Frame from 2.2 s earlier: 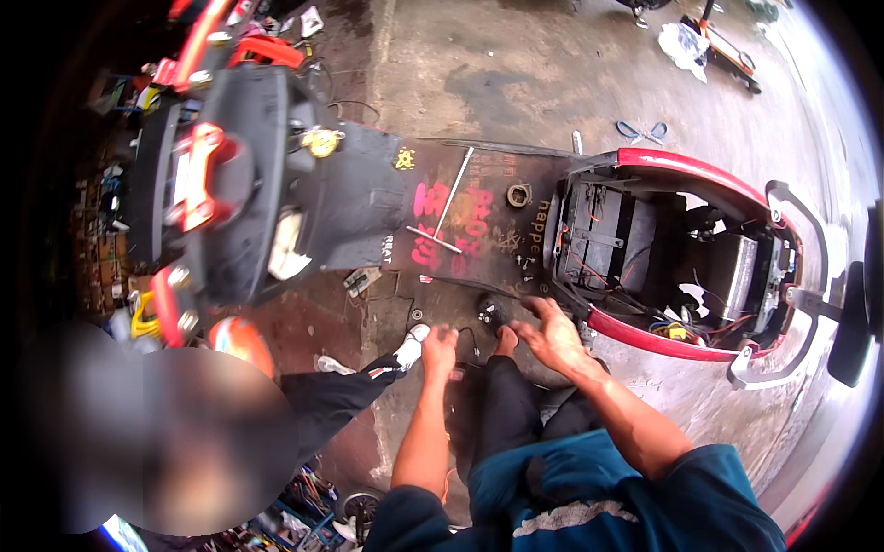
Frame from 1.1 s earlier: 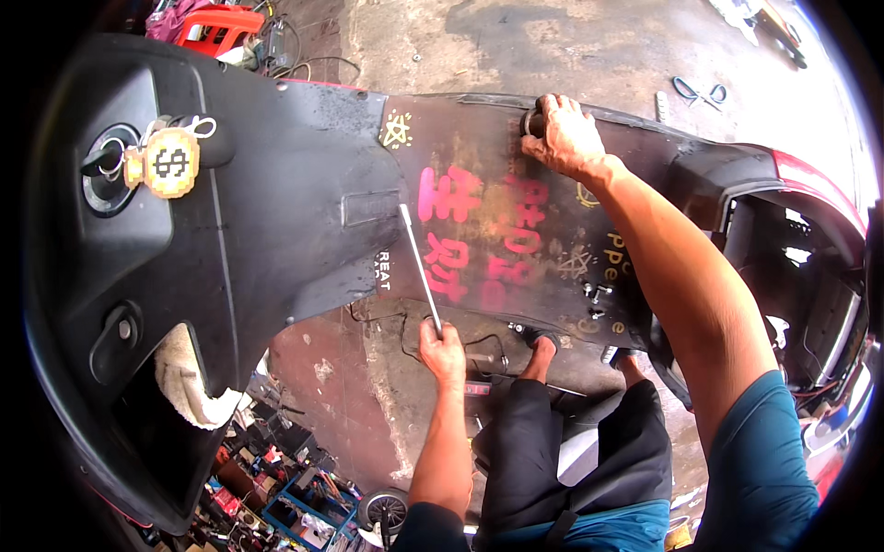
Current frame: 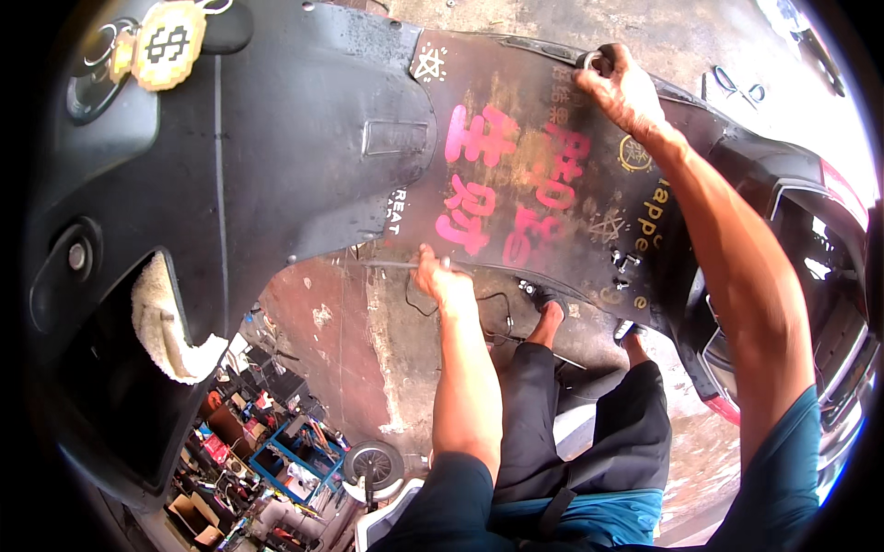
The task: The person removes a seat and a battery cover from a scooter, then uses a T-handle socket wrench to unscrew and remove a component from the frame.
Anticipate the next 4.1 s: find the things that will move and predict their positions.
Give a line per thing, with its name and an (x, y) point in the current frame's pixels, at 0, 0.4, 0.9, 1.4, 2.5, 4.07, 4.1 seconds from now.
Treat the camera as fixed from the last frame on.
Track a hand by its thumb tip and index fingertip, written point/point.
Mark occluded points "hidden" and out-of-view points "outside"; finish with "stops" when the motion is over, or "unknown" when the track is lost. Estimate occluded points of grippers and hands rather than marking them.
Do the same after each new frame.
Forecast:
floor mat with pink lettering: (525, 172) (532, 213) (496, 242) (498, 232) (462, 287) (415, 288) (415, 288)
T-handle socket wrench: (398, 264) (441, 362) (449, 404) (428, 361) (431, 402) (523, 383) (529, 382)
small dark ring-shaped part: (597, 65) (608, 349) (586, 358) hidden hidden (737, 444) (737, 444)
left hand: (424, 243)/(426, 244) (419, 332)/(429, 309) (410, 362)/(418, 334) (397, 326)/(408, 296) (406, 363)/(407, 336) (492, 408)/(518, 407) (497, 408)/(525, 407)
right hand: (586, 75)/(602, 56) (610, 294)/(588, 320) (584, 310)/(567, 329) (612, 293)/(591, 315) (610, 298)/(611, 285) (702, 412)/(727, 379) (718, 403)/(745, 368)

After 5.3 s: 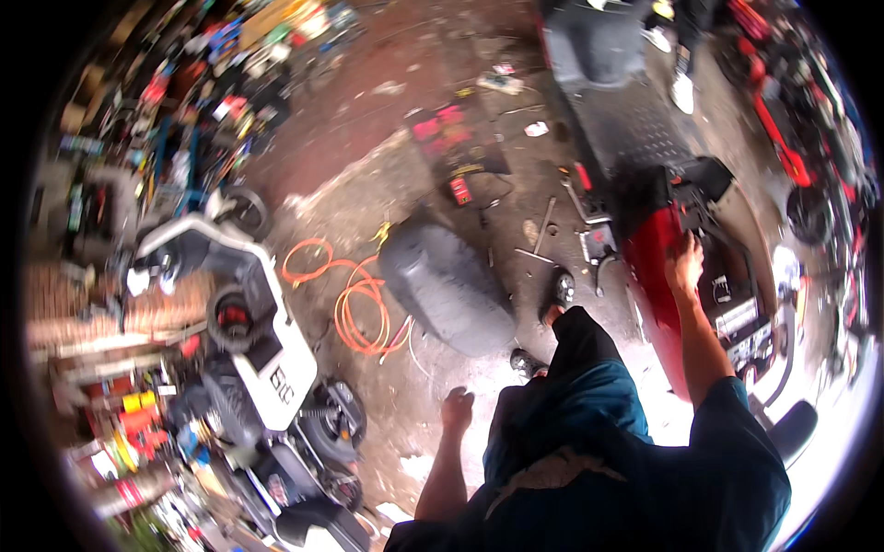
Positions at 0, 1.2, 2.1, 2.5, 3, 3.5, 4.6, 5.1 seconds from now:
left hand: (474, 393)/(467, 387) (345, 487)/(346, 486) (227, 283)/(229, 285) (250, 193)/(252, 193) (243, 148)/(246, 151) (246, 193)/(246, 193) (230, 181)/(234, 190) (215, 160)/(219, 166)
right hand: (670, 246)/(683, 231) (399, 315)/(400, 312) (114, 142)/(111, 136) (151, 61)/(151, 56) (265, 54)/(271, 51) (332, 115)/(340, 123) (332, 58)/(334, 60) (284, 36)/(287, 37)

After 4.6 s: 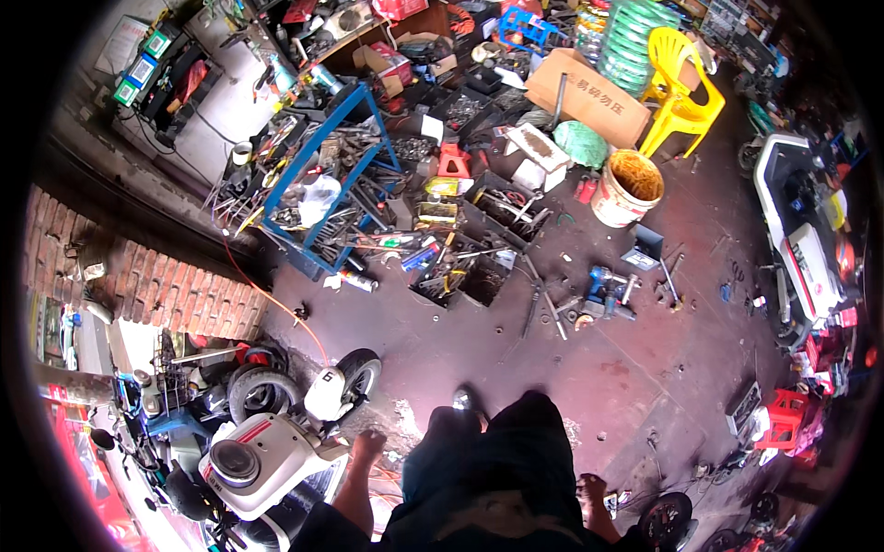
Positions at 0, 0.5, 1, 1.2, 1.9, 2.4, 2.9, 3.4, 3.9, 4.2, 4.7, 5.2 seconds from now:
left hand: (385, 435)/(381, 434) (390, 415)/(389, 417) (364, 389)/(363, 392) (343, 342)/(345, 345) (356, 376)/(359, 378) (316, 256)/(317, 257) (323, 240)/(325, 243) (434, 32)/(446, 28) (425, 53)/(435, 54) (364, 219)/(363, 218) (379, 271)/(374, 273) (456, 281)/(455, 282)
right hand: (585, 473)/(584, 472) (611, 355)/(610, 354) (566, 355)/(566, 355) (551, 337)/(551, 336) (558, 339)/(557, 341) (522, 306)/(525, 306) (500, 339)/(503, 342) (487, 339)/(492, 342) (461, 390)/(462, 391) (427, 424)/(424, 425) (525, 465)/(522, 463) (477, 484)/(473, 480)

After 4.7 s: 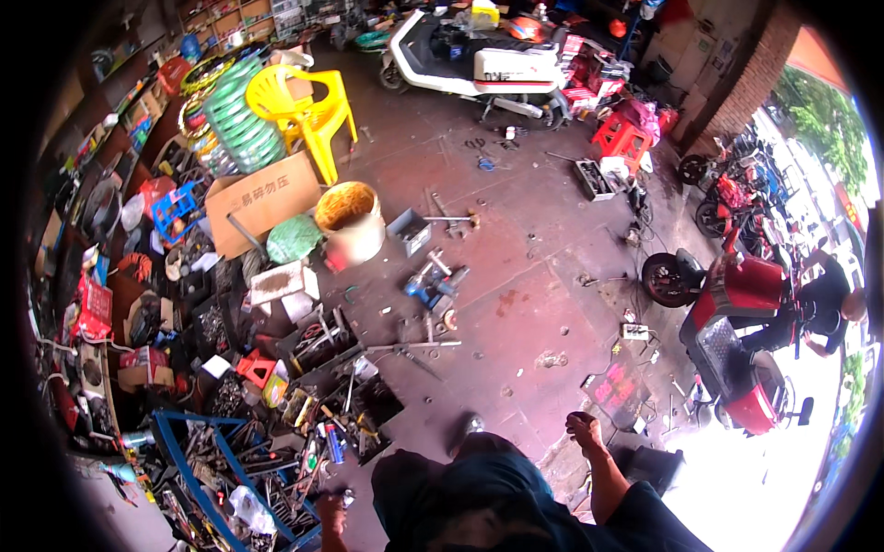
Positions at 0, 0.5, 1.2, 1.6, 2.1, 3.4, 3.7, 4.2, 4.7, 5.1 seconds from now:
left hand: (342, 494)/(343, 498) (373, 431)/(373, 432) (498, 238)/(498, 238) (514, 306)/(513, 306) (560, 315)/(554, 314) (577, 284)/(576, 285) (590, 303)/(588, 303) (613, 302)/(610, 302) (662, 335)/(659, 334) (666, 348)/(662, 347)
right hand: (570, 418)/(567, 419) (576, 460)/(571, 461) (566, 452)/(558, 454) (583, 471)/(576, 471) (637, 460)/(630, 462) (576, 462)/(569, 464) (629, 470)/(622, 472) (576, 478)/(570, 478) (651, 498)/(644, 499) (589, 502)/(583, 502)

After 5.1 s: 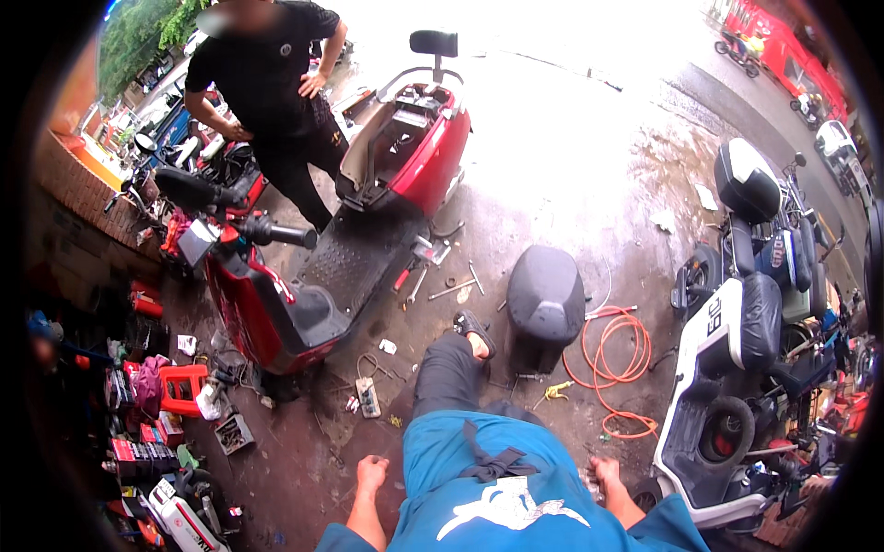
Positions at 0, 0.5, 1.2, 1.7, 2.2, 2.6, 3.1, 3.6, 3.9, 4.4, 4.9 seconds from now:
T-handle socket wrench: (456, 287) (456, 287) (456, 287) (456, 287) (471, 299) (468, 301) (436, 288) (394, 259) (393, 261) (385, 255) (381, 245)
left hand: (386, 461)/(386, 462) (373, 380)/(372, 382) (431, 371)/(432, 372) (463, 317)/(458, 321) (475, 307)/(470, 308) (468, 309)/(465, 312) (476, 266)/(454, 279) (402, 267)/(400, 266) (397, 267)/(396, 266) (383, 257)/(381, 258) (381, 245)/(382, 248)
right hand: (591, 459)/(591, 461) (563, 314)/(563, 316) (440, 190)/(444, 194) (482, 259)/(483, 259) (484, 296)/(484, 293) (485, 294)/(483, 292) (463, 279)/(468, 283) (401, 186)/(394, 182) (395, 182)/(392, 177) (396, 186)/(396, 182) (399, 187)/(398, 185)

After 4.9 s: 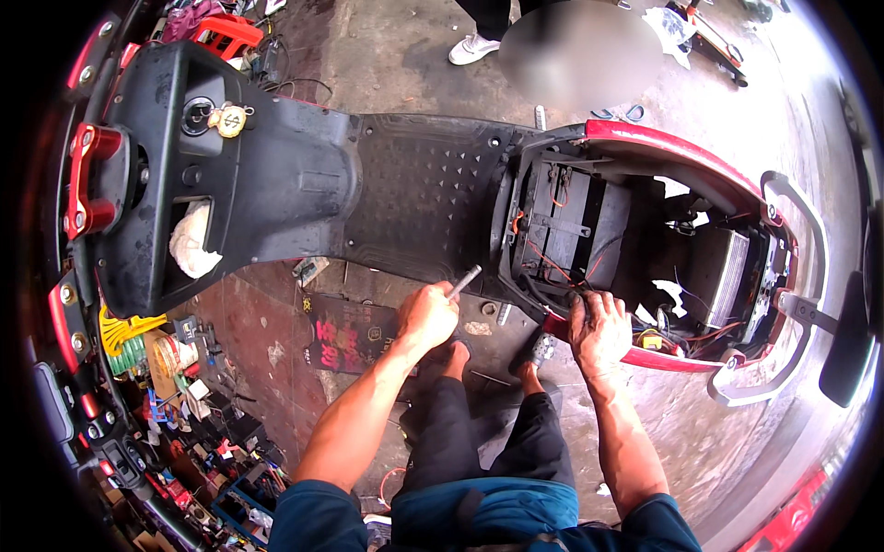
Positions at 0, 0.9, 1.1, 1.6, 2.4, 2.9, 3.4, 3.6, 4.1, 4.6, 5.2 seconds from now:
T-handle socket wrench: (463, 283) (430, 290) (455, 308) (449, 479) (467, 420) (465, 412) (436, 434) (401, 463) (338, 530) (366, 535) (387, 539)
small dark ring-shaped part: (583, 304) hidden hidden hidden hidden hidden hidden (370, 379) (311, 468) (299, 431) hidden
black and red battery charger: (404, 368) (404, 368) (404, 368) (404, 368) (404, 368) (408, 363) (385, 371) (355, 412) (312, 510) (330, 493) (330, 511)
left hand: (453, 300)/(452, 298) (416, 275)/(426, 274) (454, 314)/(459, 309) (461, 484)/(459, 478) (469, 428)/(465, 423) (465, 423)/(464, 419) (427, 433)/(423, 425) (378, 461)/(378, 450) (318, 527)/(308, 508) (344, 524)/(323, 506) (380, 530)/(356, 503)
right hand: (581, 301)/(586, 293) (574, 284)/(581, 286) (577, 277)/(585, 279) (550, 315)/(557, 297) (445, 367)/(437, 351) (426, 367)/(407, 342) (378, 340)/(391, 336) (335, 372)/(359, 373) (267, 459)/(307, 467) (271, 459)/(299, 415) (248, 485)/(280, 458)

